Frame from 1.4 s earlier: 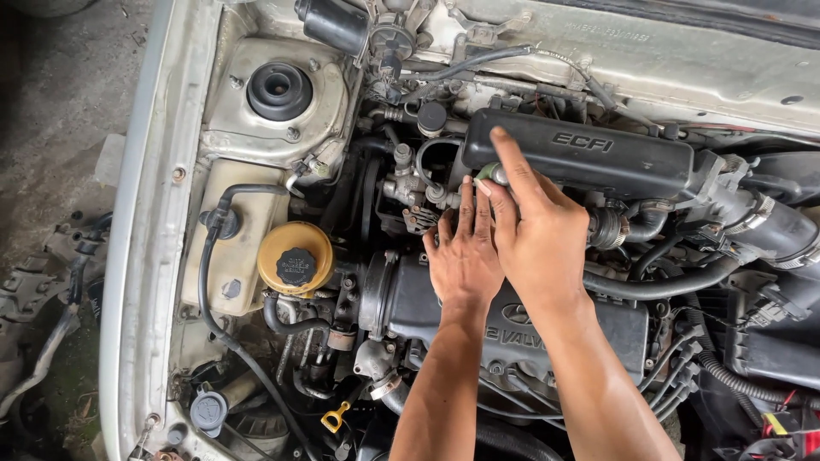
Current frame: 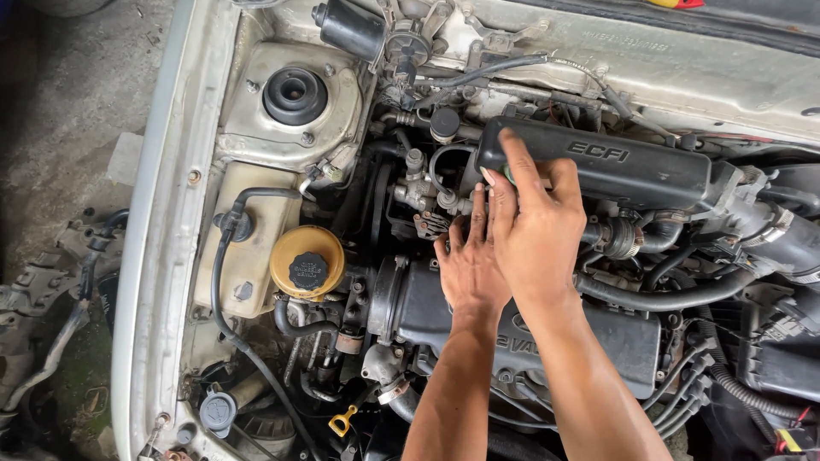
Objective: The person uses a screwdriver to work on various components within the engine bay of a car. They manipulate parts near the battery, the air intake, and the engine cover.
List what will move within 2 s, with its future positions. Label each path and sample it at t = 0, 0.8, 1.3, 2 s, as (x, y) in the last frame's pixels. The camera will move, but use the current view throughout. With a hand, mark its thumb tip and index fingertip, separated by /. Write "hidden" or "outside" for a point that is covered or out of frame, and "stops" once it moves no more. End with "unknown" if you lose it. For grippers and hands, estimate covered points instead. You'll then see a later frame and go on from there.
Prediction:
green-handled screwdriver: (510, 175) (495, 185) (510, 183) hidden
right hand: (496, 173)/(509, 134) (486, 186)/(501, 143) (504, 186)/(508, 149) (497, 180)/(499, 155)

